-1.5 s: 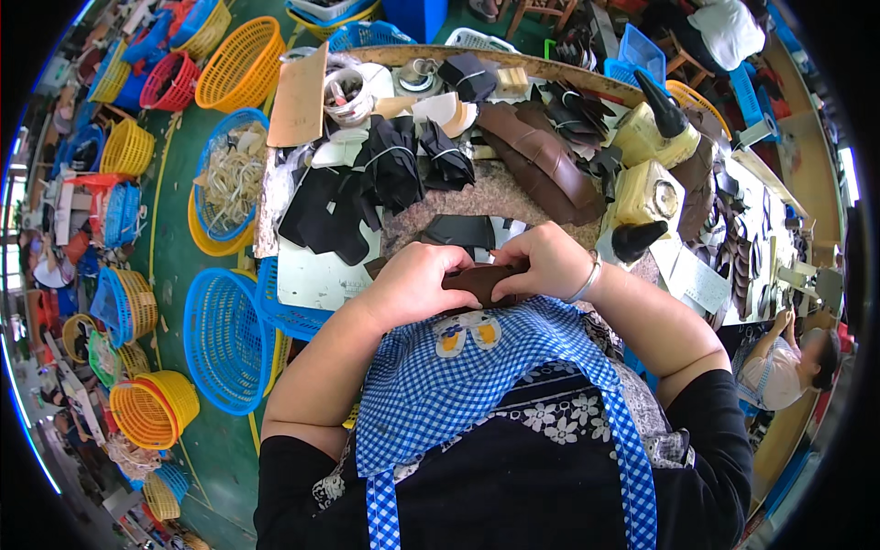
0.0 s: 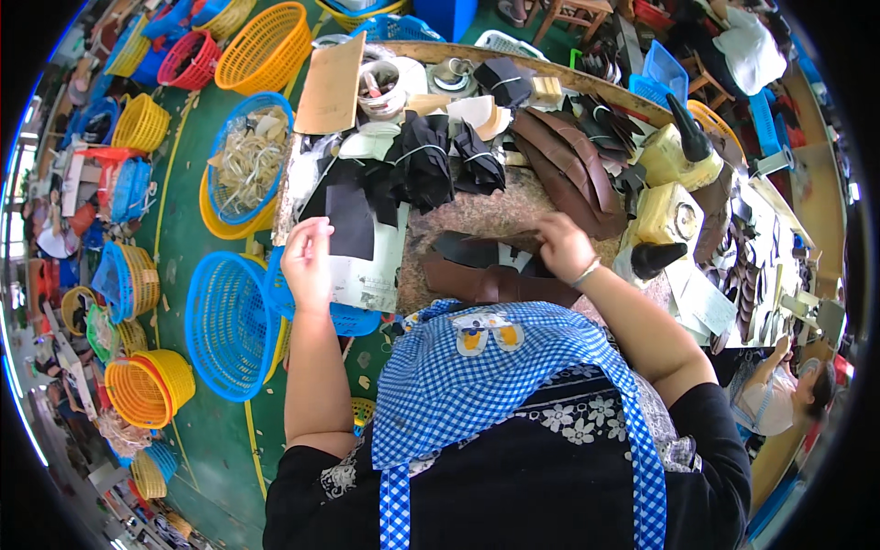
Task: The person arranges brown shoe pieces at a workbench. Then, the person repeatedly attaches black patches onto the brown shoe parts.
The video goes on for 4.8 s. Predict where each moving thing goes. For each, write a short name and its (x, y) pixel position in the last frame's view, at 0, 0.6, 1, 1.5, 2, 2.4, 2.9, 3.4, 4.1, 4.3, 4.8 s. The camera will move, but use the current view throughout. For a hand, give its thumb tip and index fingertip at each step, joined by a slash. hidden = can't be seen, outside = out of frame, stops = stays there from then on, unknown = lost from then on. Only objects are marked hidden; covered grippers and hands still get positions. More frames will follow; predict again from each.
brown leather shoe piece: (498, 285) (482, 284) (488, 296) (499, 285) (505, 293) (556, 166) (571, 171) stops
brown leather shoe piece: hidden hidden hidden hidden hidden (496, 280) (481, 282) (483, 268) (495, 248) (491, 265) (488, 287)
black fabric patch: (349, 221) (327, 212) (480, 249) hidden hidden hidden hidden hidden hidden hidden hidden
black fabric patch: hidden hidden hidden hidden hidden (341, 217) (365, 223) (363, 239) (362, 191) (389, 178) hidden
left hand: (321, 227)/(327, 228) (305, 204)/(305, 199) (486, 275)/(494, 268) (490, 304)/(484, 275) (501, 307)/(497, 287) (380, 211)/(374, 208) (378, 244)/(372, 244) (363, 242)/(354, 245) (356, 202)/(352, 197) (377, 192)/(370, 181) (484, 271)/(491, 265)
right hand: (546, 244)/(535, 224) (527, 292)/(510, 281) (506, 292)/(505, 257) (519, 302)/(517, 276) (516, 325)/(504, 294) (571, 211)/(577, 189) (508, 278)/(507, 247) (516, 276)/(511, 265) (504, 246)/(499, 242) (502, 259)/(498, 247) (503, 306)/(490, 275)

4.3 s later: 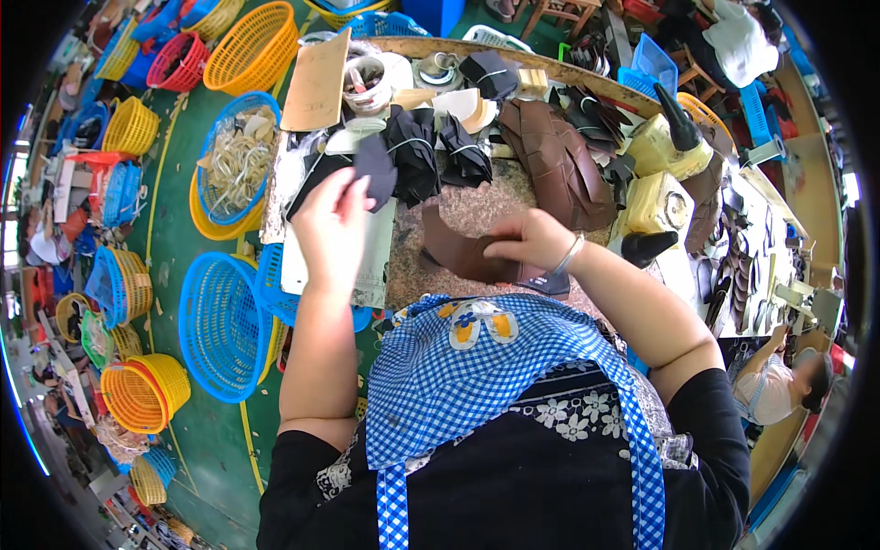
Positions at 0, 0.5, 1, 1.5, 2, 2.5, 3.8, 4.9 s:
brown leather shoe piece: (478, 256) (478, 279) (485, 275) (484, 278) (470, 274) (549, 143) (562, 155) (562, 155)
brown leather shoe piece: (523, 278) (523, 278) (523, 278) (523, 278) (523, 278) (523, 278) (482, 260) (483, 291)
black fabric patch: hidden hidden hidden hidden hidden (341, 177) (306, 233) (473, 271)
left hand: (362, 184)/(356, 174) (473, 263)/(480, 257) (479, 288)/(467, 268) (474, 293)/(465, 270) (446, 234)/(444, 217) (365, 186)/(349, 180) (297, 237)/(296, 237) (468, 278)/(481, 272)
right hand: (490, 250)/(486, 238) (493, 297)/(479, 266) (504, 292)/(503, 265) (503, 294)/(502, 269) (515, 296)/(514, 273) (532, 218)/(536, 176) (515, 260)/(501, 236) (509, 286)/(502, 251)

